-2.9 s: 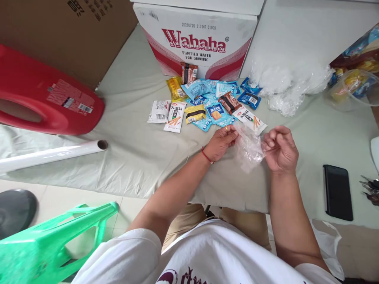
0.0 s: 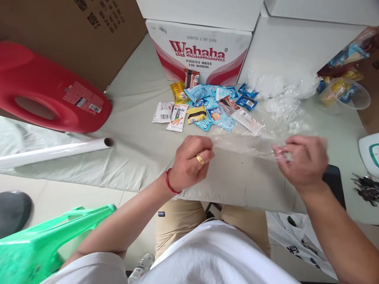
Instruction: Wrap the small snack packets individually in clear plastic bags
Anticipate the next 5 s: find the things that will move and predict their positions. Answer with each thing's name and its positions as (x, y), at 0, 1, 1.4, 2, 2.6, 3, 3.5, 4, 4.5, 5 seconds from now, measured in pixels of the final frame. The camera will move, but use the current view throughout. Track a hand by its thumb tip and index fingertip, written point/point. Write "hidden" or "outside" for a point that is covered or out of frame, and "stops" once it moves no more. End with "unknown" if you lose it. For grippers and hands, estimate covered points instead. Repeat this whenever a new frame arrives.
clear plastic wrap sheet: (252, 142) (246, 165) (239, 160) stops
white biscuit stick packet: (248, 121) (248, 121) (248, 121) (248, 121) (244, 119) (249, 107) (176, 104) (175, 107) (251, 93) (264, 115)
white biscuit stick packet: (178, 117) (178, 117) (178, 117) (178, 117) (178, 117) (178, 117) (178, 117) (177, 129) (248, 87) (267, 111)
crumpled clear plastic wad: (281, 107) (281, 107) (281, 107) (286, 105) (289, 107) stops
left hand: (206, 152)/(210, 162) (231, 165)/(232, 149) (219, 156)/(218, 139) (217, 155)/(217, 140) (219, 166)/(222, 150) (219, 166)/(222, 151) (216, 167)/(220, 155) (216, 167)/(222, 152) (219, 166)/(221, 152) (219, 166)/(221, 151)
right hand: (275, 149)/(280, 151) (262, 179)/(257, 169) (267, 183)/(264, 166) (277, 120)/(280, 114) (243, 128)/(251, 120) (254, 111)/(255, 111) (178, 113)/(185, 108) (178, 120)/(182, 111) (247, 108)/(259, 96) (265, 119)/(268, 116)

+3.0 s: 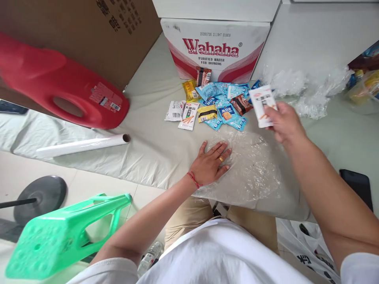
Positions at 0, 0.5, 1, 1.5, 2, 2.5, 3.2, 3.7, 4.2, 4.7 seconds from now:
white biscuit stick packet: (264, 106) (188, 103) (186, 106) (266, 90) (279, 114) (261, 133) (232, 163) (234, 164) (232, 160) (242, 161)
white biscuit stick packet: (189, 116) (189, 116) (188, 127) (264, 84) (283, 110) hidden hidden hidden hidden hidden
left hand: (229, 167)/(232, 151) (225, 167)/(230, 155) (225, 167)/(232, 152) (228, 166)/(231, 152) (228, 166)/(231, 151) (227, 163)/(231, 150) (221, 160)/(227, 147) (220, 159)/(227, 146) (219, 157)/(226, 145) (214, 155)/(220, 145)
right hand: (269, 110)/(270, 110) (189, 112)/(196, 107) (189, 118)/(193, 109) (260, 106)/(275, 94) (280, 119)/(283, 115) unknown

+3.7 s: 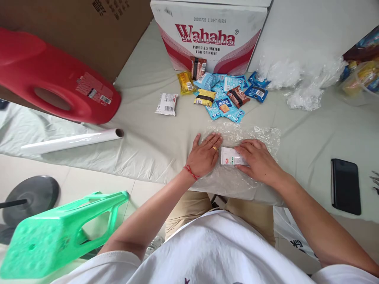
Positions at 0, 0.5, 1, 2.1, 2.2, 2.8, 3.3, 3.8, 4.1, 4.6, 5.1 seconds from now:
clear plastic wrap sheet: (240, 172) (240, 172) (240, 172) (237, 160) (240, 156) (244, 141) (241, 142) (239, 144) (237, 150) (239, 153) (243, 154)
white biscuit stick packet: (232, 156) (229, 153) (239, 154) stops
left hand: (217, 151)/(224, 139) (217, 150)/(223, 138) (211, 148)/(217, 137) (223, 197)/(225, 202) (233, 194)/(239, 193) (218, 152)/(216, 147) (207, 143)/(206, 137) (215, 145)/(222, 137) (215, 145)/(222, 140) (199, 134)/(203, 125) (214, 152)/(212, 155)
right hand: (238, 164)/(233, 149) (236, 159)/(232, 144) (244, 186)/(243, 160) (250, 146)/(253, 152) (250, 146)/(253, 152) (253, 144)/(257, 150) (262, 144)/(263, 144) (235, 130)/(234, 127) (241, 138)/(236, 138) (243, 165)/(226, 164) (241, 169)/(229, 167)

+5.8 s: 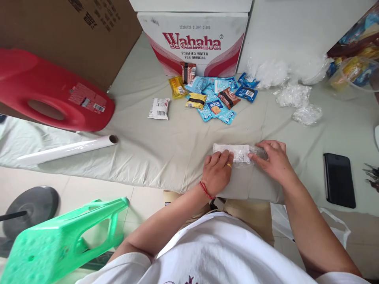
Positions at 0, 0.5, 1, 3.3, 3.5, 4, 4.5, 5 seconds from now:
clear plastic wrap sheet: (238, 154) (221, 147) (228, 156) (349, 96) stops
white biscuit stick packet: (232, 153) (220, 147) (228, 156) (351, 96) stops
clear plastic wrap sheet: (307, 115) (307, 115) (307, 115) (302, 117) (288, 117) (242, 118) (238, 119) (243, 121)
left hand: (227, 163)/(233, 153) (224, 166)/(230, 160) (224, 159)/(221, 152) (248, 135)/(250, 137) (252, 133)/(250, 130) (248, 122)/(238, 126) (237, 116)/(236, 125) (234, 116)/(229, 123)
right hand: (253, 153)/(257, 147) (229, 145)/(228, 148) (236, 152)/(232, 156) (302, 119)/(310, 110) unknown

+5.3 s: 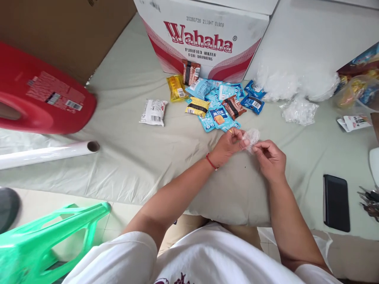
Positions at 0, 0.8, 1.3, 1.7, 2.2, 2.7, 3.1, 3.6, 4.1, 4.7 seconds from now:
clear plastic wrap sheet: (250, 139) (260, 142) (254, 137) (250, 143) (255, 140) (250, 127) (250, 140) (249, 144) (244, 150) (241, 171)
left hand: (253, 142)/(242, 140) (239, 134)/(232, 136) (234, 129)/(227, 130) (231, 119)/(222, 123) (221, 115)/(225, 115) (246, 135)/(240, 134) (233, 121)/(230, 129) (234, 137)/(228, 132) (224, 131)/(222, 134) (200, 161)/(197, 168)
right hand: (253, 149)/(253, 149) (283, 141)/(282, 146) (251, 157)/(269, 140) (268, 146)/(267, 147) (279, 147)/(276, 151) (257, 151)/(256, 150) (285, 140)/(284, 143) (265, 143)/(268, 138) (268, 145)/(268, 140) (272, 180)/(270, 171)

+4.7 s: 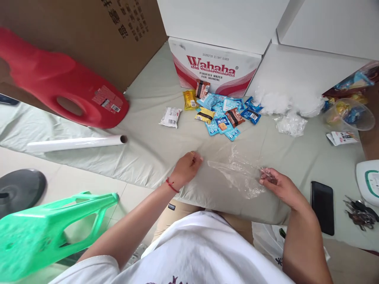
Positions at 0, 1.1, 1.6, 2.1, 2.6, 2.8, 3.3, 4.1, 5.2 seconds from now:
clear plastic wrap sheet: (236, 170) (242, 162) (238, 163) (238, 176) (235, 177) stops
brown snack packet: (235, 118) (235, 118) (235, 118) (235, 118) (235, 118) (235, 118) (245, 127) (230, 170) (230, 170)
dark blue snack packet: (251, 116) (251, 116) (251, 116) (251, 116) (251, 116) (251, 116) (251, 116) (251, 116) (258, 154)
left hand: (202, 157)/(199, 163) (202, 139)/(202, 139) (205, 174)/(206, 174) (222, 172)/(222, 173) (214, 167)/(217, 154) stops
right hand: (261, 179)/(261, 173) (276, 150)/(277, 147) (252, 191)/(246, 189) (253, 174)/(250, 162) (265, 162)/(261, 159) (247, 134)/(247, 130) (242, 134)/(247, 124) (243, 154)/(242, 148) (258, 159)/(257, 156)

